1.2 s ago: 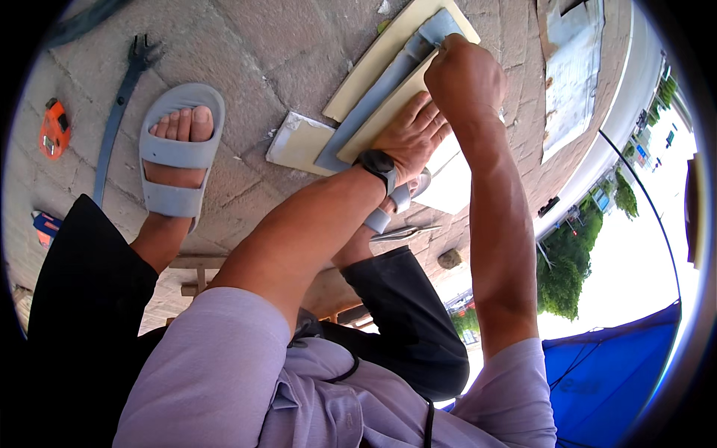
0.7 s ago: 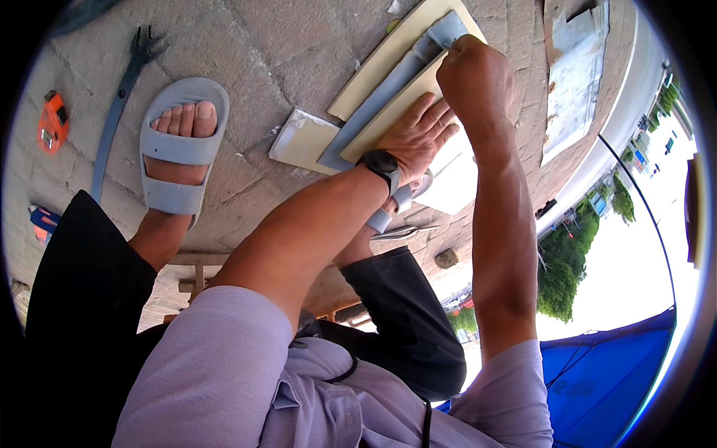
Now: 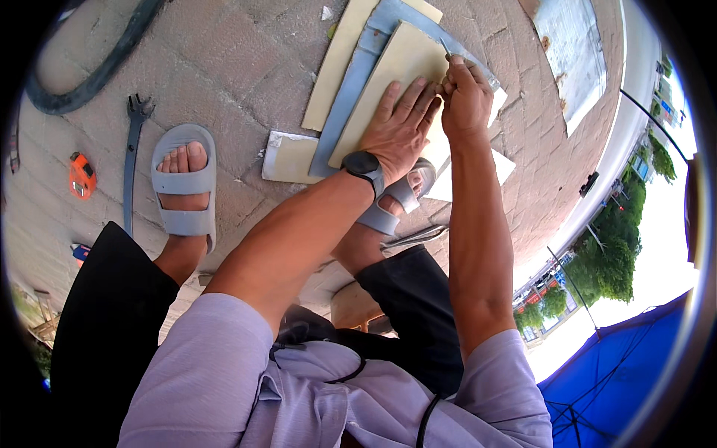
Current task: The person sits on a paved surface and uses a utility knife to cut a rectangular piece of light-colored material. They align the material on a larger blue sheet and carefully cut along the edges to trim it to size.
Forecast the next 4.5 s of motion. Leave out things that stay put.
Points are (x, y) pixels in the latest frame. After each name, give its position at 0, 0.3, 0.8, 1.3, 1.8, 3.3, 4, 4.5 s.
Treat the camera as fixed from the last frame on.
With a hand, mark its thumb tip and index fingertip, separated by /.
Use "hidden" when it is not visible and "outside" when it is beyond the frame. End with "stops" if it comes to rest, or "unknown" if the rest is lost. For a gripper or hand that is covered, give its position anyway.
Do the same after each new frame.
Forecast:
thin metal scribing blade: (448, 52) (444, 52) (437, 50) (439, 53) (433, 41) (398, 25) (438, 49) (488, 89)
left hand: (424, 138)/(434, 98) (412, 127)/(426, 91) (420, 104)/(429, 51) (421, 108)/(431, 66) (423, 109)/(431, 69) (425, 111)/(425, 78) (422, 111)/(431, 69) (419, 109)/(430, 69)
right hand: (453, 57)/(445, 56) (452, 58)/(442, 59) (448, 58)/(436, 58) (451, 60)/(440, 60) (444, 44)/(438, 42) (407, 25)/(407, 23) (450, 48)/(446, 50) (494, 90)/(494, 92)

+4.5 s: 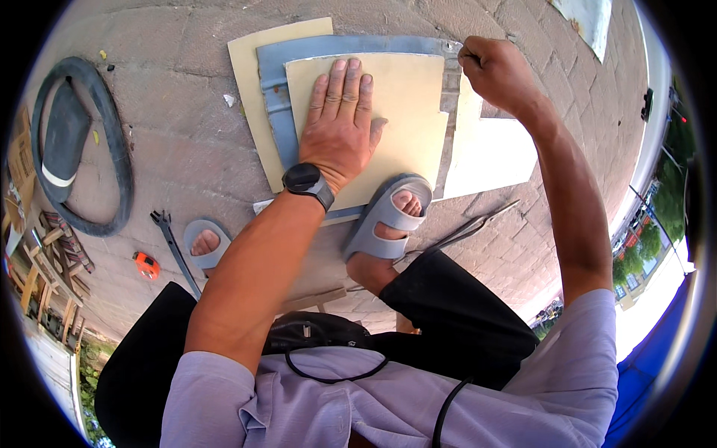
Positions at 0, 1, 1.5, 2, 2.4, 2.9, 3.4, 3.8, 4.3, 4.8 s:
thin metal scribing blade: (457, 57) (446, 55) (456, 57) (449, 54) (416, 55) (373, 51) (334, 54) (300, 62) (342, 53) (476, 64)
right hand: (464, 54)/(468, 56) (454, 56)/(452, 57) (465, 58)/(465, 58) (455, 54)/(457, 55) (425, 50)/(428, 50) (381, 47)/(384, 46) (340, 50)/(346, 46) (312, 54)/(319, 50) (352, 49)/(354, 48) (487, 65)/(486, 66)

